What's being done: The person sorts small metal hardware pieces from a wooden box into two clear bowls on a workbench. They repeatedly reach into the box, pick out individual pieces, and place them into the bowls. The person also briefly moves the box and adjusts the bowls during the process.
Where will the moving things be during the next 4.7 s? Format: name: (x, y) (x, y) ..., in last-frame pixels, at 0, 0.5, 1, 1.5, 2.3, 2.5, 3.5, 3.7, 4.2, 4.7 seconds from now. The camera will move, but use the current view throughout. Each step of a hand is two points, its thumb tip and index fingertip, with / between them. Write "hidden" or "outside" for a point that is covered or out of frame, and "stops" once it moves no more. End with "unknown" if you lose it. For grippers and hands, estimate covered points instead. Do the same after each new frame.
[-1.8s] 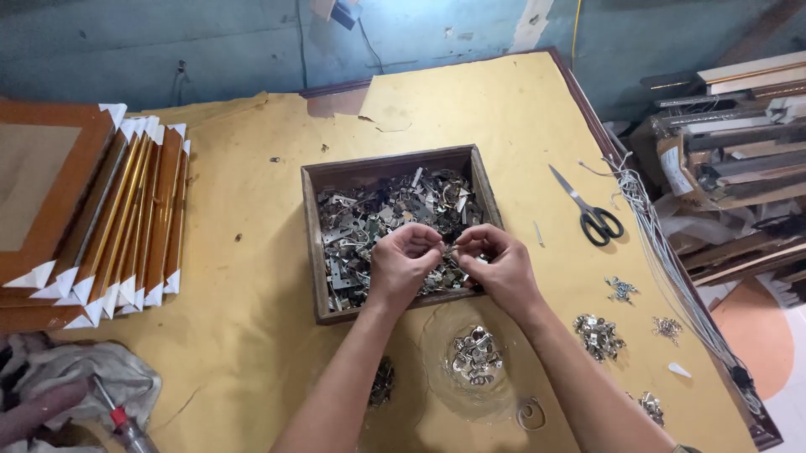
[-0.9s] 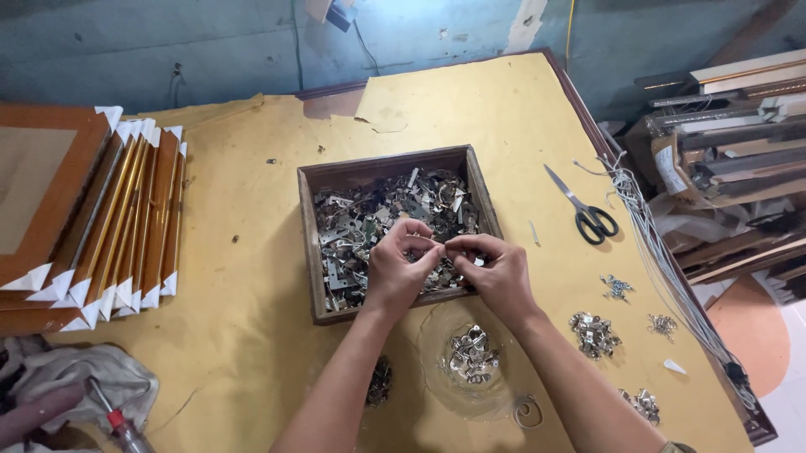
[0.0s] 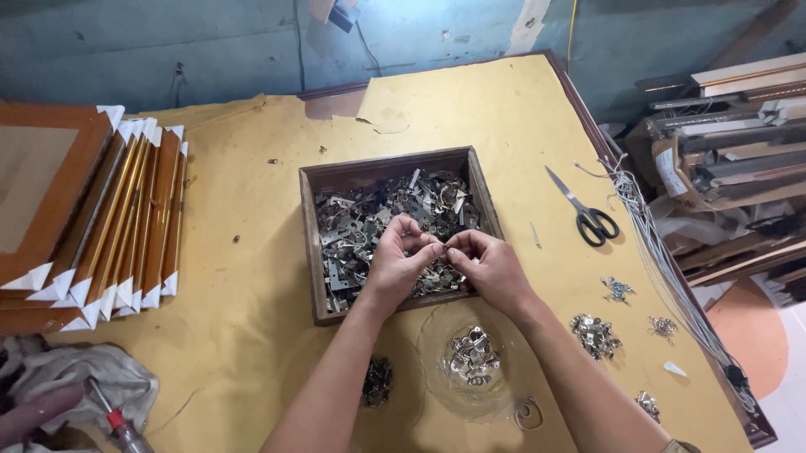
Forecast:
small metal hardware piece: (445, 248) (446, 249) (444, 248) (448, 250) (447, 248) (449, 250) (513, 351) hidden hidden hidden
left hand: (443, 247)/(422, 232) (444, 248)/(424, 233) (441, 249)/(428, 236) (443, 251)/(428, 237) (445, 250)/(428, 231) (444, 254)/(423, 234) (442, 264)/(441, 252) (444, 264)/(441, 256) (437, 269)/(445, 260) (412, 239)/(418, 238)
right hand: (448, 251)/(447, 249) (448, 253)/(446, 250) (449, 250)/(447, 246) (453, 244)/(451, 243) (450, 251)/(450, 248) (453, 247)/(455, 252) (519, 358)/(518, 350) (530, 355)/(525, 344) (514, 325)/(509, 311) (496, 288)/(491, 277)

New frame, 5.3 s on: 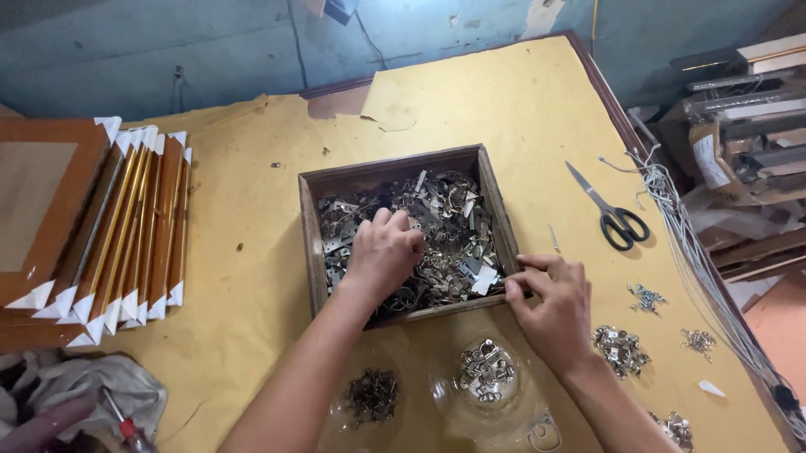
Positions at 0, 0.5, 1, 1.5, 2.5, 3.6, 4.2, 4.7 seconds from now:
left hand: (416, 254)/(412, 254) (419, 256)/(410, 254) (415, 265)/(407, 260) (389, 249)/(402, 245) (409, 262)/(400, 264) (399, 276)/(397, 264) (385, 248)/(384, 229) (210, 366)/(197, 333)
right hand: (508, 285)/(507, 285) (434, 264)/(437, 259) (460, 248)/(451, 242) (460, 250)/(445, 250) (444, 249)/(442, 246) (443, 232)/(439, 231) (439, 261)/(436, 255) (433, 234)/(438, 231)

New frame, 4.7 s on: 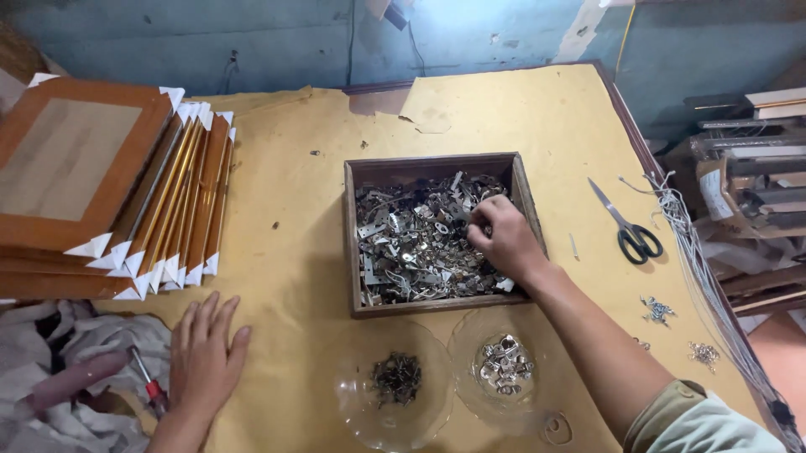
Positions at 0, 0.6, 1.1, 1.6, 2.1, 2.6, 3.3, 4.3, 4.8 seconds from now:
right hand: (470, 227)/(473, 225) (466, 234)/(470, 229) (467, 256)/(450, 244) (459, 259)/(451, 257) (457, 265)/(451, 262) (454, 238)/(459, 239) (475, 221)/(471, 238) (461, 232)/(468, 248) (464, 234)/(457, 248)

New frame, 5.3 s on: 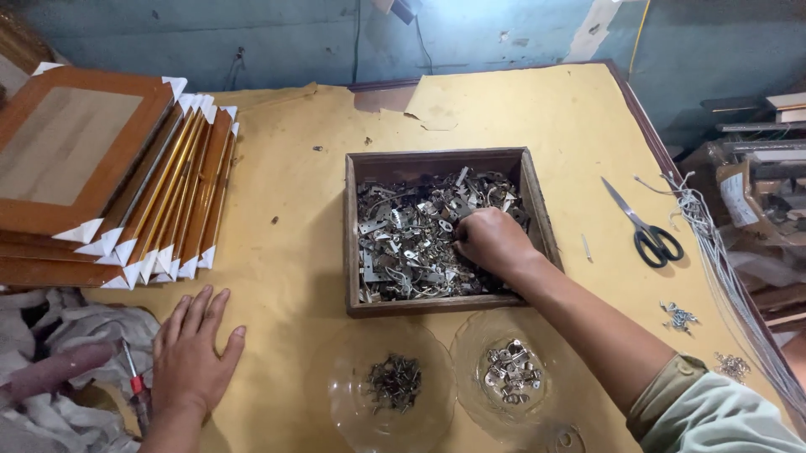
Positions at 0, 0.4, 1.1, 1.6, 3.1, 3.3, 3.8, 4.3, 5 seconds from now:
small dark screw: (457, 235) (457, 223) (475, 221) hidden hidden hidden hidden hidden hidden
right hand: (461, 242)/(460, 243) (460, 228)/(461, 235) (482, 229)/(477, 224) (384, 361)/(358, 360) (517, 251)/(488, 263) (498, 235)/(455, 224) (478, 237)/(457, 233) (491, 232)/(465, 219) (513, 258)/(495, 268)

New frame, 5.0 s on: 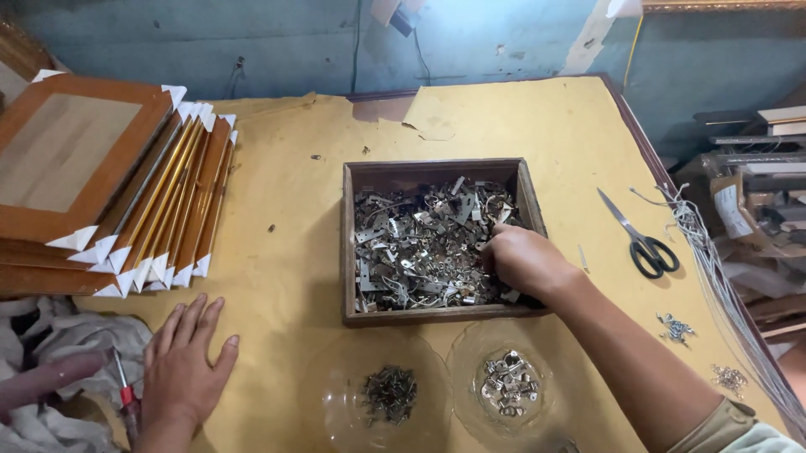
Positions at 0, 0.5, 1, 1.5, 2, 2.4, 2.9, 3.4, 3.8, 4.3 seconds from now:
right hand: (509, 267)/(490, 277) (456, 261)/(456, 252) (471, 269)/(466, 270) (470, 268)/(480, 272) (454, 260)/(453, 256) (455, 241)/(449, 233) (450, 242)/(450, 238) (443, 233)/(441, 235) (456, 236)/(445, 241) (468, 231)/(455, 245)

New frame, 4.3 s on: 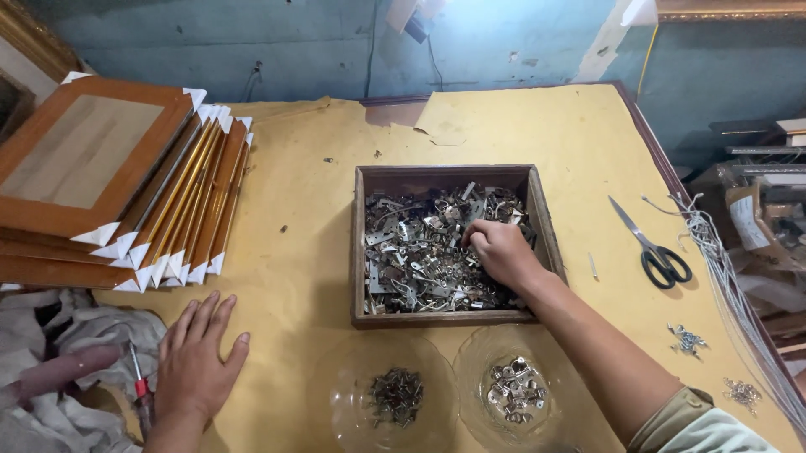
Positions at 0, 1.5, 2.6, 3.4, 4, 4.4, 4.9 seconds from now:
right hand: (478, 236)/(464, 249) (463, 249)/(461, 244) (468, 260)/(467, 263) (471, 268)/(464, 269) (466, 263)/(473, 249) (454, 258)/(457, 262) (452, 270)/(446, 267)

